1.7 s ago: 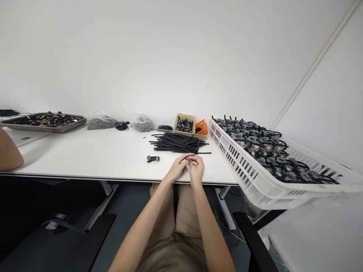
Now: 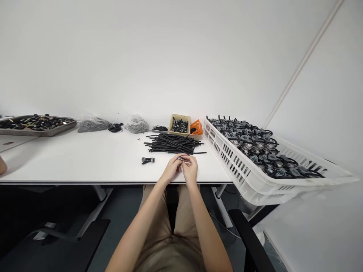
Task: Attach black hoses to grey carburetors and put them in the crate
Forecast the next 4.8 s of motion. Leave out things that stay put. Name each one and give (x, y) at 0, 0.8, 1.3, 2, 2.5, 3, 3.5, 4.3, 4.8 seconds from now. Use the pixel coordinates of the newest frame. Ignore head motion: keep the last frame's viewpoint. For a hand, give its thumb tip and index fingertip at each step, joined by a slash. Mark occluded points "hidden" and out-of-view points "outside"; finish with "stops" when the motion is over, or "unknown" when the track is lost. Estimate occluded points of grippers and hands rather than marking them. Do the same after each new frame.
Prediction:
left hand: (182, 163)/(187, 157) (183, 163)/(188, 159) (183, 163)/(188, 160) (182, 162)/(187, 158) (182, 161)/(187, 158) (181, 160)/(187, 158) (180, 160)/(186, 158) (181, 157)/(182, 155) (170, 159)/(173, 156)

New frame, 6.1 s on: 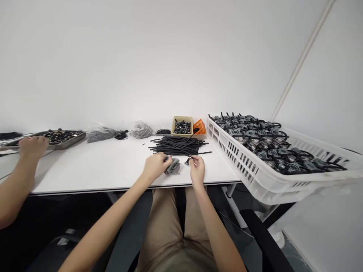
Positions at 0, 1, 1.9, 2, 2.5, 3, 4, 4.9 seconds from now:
grey carburetor: (172, 166) (178, 166) stops
left hand: (170, 157)/(166, 165) (183, 170)/(180, 157) stops
right hand: (191, 159)/(191, 158) (187, 156)/(191, 150) (184, 156)/(182, 155) (185, 156)/(182, 155) (184, 157)/(185, 157) (186, 156)/(184, 160) (185, 157)/(187, 160) (185, 158)/(187, 158)

